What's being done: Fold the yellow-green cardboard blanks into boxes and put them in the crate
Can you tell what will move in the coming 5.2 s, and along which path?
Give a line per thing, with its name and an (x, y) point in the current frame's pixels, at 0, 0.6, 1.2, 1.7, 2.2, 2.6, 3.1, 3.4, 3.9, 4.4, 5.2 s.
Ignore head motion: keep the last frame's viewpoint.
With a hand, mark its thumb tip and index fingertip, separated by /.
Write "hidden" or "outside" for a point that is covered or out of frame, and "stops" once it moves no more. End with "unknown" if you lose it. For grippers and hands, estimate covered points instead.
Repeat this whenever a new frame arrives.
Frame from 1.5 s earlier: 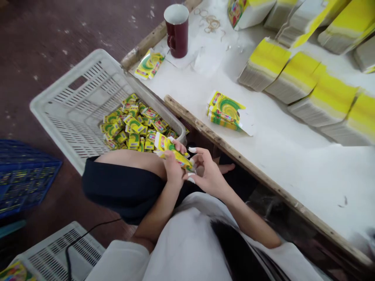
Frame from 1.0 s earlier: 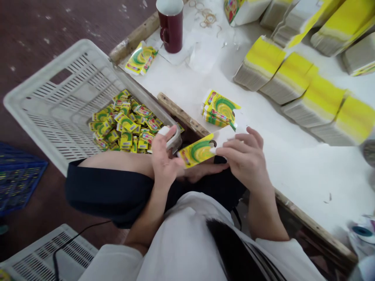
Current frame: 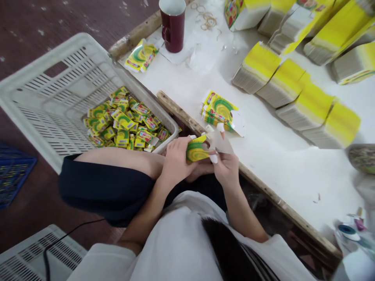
yellow-green cardboard box: (221, 109) (221, 109) (219, 108) (182, 145) (186, 147) (196, 152) (199, 162) (196, 157) (200, 155) (157, 135) hidden
yellow-green cardboard box: hidden hidden hidden (219, 110) (219, 110) (219, 110) (219, 110) (219, 110) (219, 110) (219, 110) (180, 149)
left hand: (200, 159)/(195, 139) (206, 168)/(201, 145) (152, 136)/(159, 131) unknown
right hand: (208, 153)/(214, 131) (204, 168)/(202, 152) (223, 120)/(233, 118) (199, 157)/(206, 146) (201, 155)/(201, 149) (219, 155)/(212, 161) (197, 156)/(195, 142) (200, 161)/(195, 142) (207, 162)/(200, 157) (217, 138)/(224, 125) (199, 158)/(203, 156)

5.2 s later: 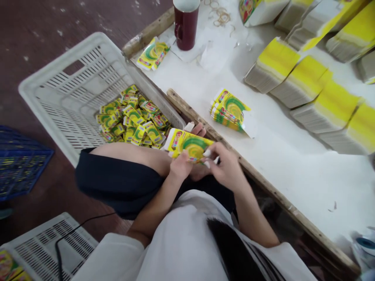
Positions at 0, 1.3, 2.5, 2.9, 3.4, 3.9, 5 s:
yellow-green cardboard box: (189, 146) (189, 149) (209, 154) (210, 156) (209, 149) (213, 150) hidden
left hand: (185, 149)/(197, 133) (178, 152)/(193, 142) (210, 166)/(213, 141) (210, 169)/(209, 143) (206, 159)/(204, 141) (213, 163)/(209, 143) (194, 137)/(193, 135)
right hand: (207, 157)/(211, 155) (190, 166)/(200, 153) (215, 148)/(211, 136) (207, 159)/(206, 137) (216, 156)/(212, 139) (215, 160)/(220, 140) (239, 122)/(246, 118)

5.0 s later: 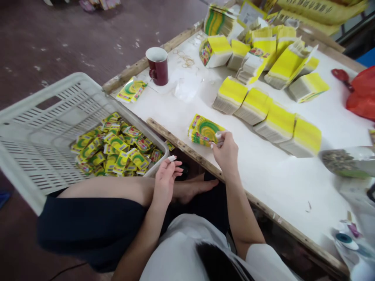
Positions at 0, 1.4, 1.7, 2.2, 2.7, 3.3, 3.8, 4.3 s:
yellow-green cardboard box: (207, 130) (165, 170) (158, 180) (183, 172) (188, 173) (188, 176) (191, 180) (130, 159)
left hand: (175, 162)/(175, 158) (155, 169)/(171, 159) (145, 171)/(162, 171) (167, 174)/(172, 163) (198, 190)/(188, 157) (198, 188)/(187, 162) (194, 192)/(189, 166) (137, 170)/(151, 153)
right hand: (215, 142)/(219, 138) (178, 184)/(181, 177) (170, 197)/(173, 184) (206, 171)/(199, 169) (205, 175)/(213, 154) (193, 180)/(188, 163) (201, 185)/(193, 180) (212, 148)/(216, 140)

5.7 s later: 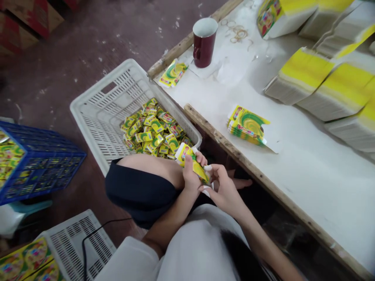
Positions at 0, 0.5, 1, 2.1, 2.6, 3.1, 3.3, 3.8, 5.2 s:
yellow-green cardboard box: (194, 165) (226, 165) (227, 172) (225, 173) (159, 136) hidden hidden hidden hidden
yellow-green cardboard box: (248, 125) (248, 125) (248, 125) (248, 125) (248, 125) (251, 121) (257, 124) (203, 164) (226, 169)
left hand: (185, 153)/(197, 158) (189, 161)/(203, 145) (235, 187)/(229, 157) (232, 188)/(225, 155) (157, 153)/(184, 141) (195, 150)/(200, 148) (206, 156)/(209, 149) (195, 162)/(207, 150) (229, 179)/(224, 152)
right hand: (201, 186)/(206, 171) (258, 169)/(248, 169) (237, 168)/(249, 146) (233, 182)/(220, 178) (259, 137)/(263, 130) (253, 136)/(265, 131) (266, 139)/(274, 139) (215, 175)/(217, 169) (240, 164)/(254, 144)

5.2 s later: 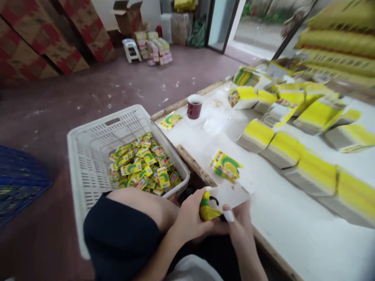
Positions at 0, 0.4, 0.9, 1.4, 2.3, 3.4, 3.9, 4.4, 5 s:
yellow-green cardboard box: (211, 208) (210, 216) (205, 209) (210, 203) hidden hidden hidden hidden hidden
yellow-green cardboard box: (227, 166) (227, 166) (227, 166) (227, 166) (227, 166) (180, 201) (192, 193) (211, 209) (208, 212)
left hand: (215, 220)/(209, 190) (205, 219)/(215, 199) (207, 210)/(202, 188) (212, 212)/(205, 191) (171, 180)/(175, 181) (174, 195)/(185, 190) (185, 191)/(192, 188) (215, 228)/(201, 187) (209, 219)/(208, 201)
right hand: (223, 203)/(233, 184) (216, 210)/(204, 190) (206, 214)/(201, 194) (222, 213)/(211, 205) (235, 176)/(238, 171) (192, 221)/(196, 210) (199, 208)/(201, 200) (223, 214)/(214, 219) (209, 202)/(200, 184)

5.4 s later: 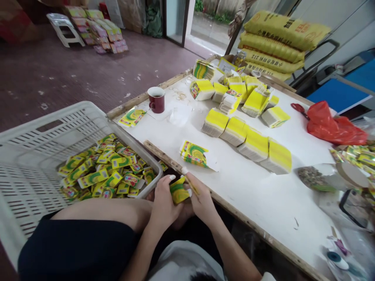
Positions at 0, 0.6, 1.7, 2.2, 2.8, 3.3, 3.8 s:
yellow-green cardboard box: (195, 154) (195, 154) (165, 191) (160, 190) (161, 198) (182, 190) (185, 197)
left hand: (180, 195)/(174, 178) (185, 202)/(178, 184) (159, 192)/(171, 175) (153, 188)/(173, 183) (159, 192)/(172, 193) (165, 188)/(171, 182) (198, 211)/(186, 184)
right hand: (190, 189)/(183, 171) (187, 204)/(181, 189) (182, 198)/(180, 198) (171, 208)/(177, 205) (167, 221)/(173, 206) (198, 191)/(195, 190) (194, 199)/(210, 173)

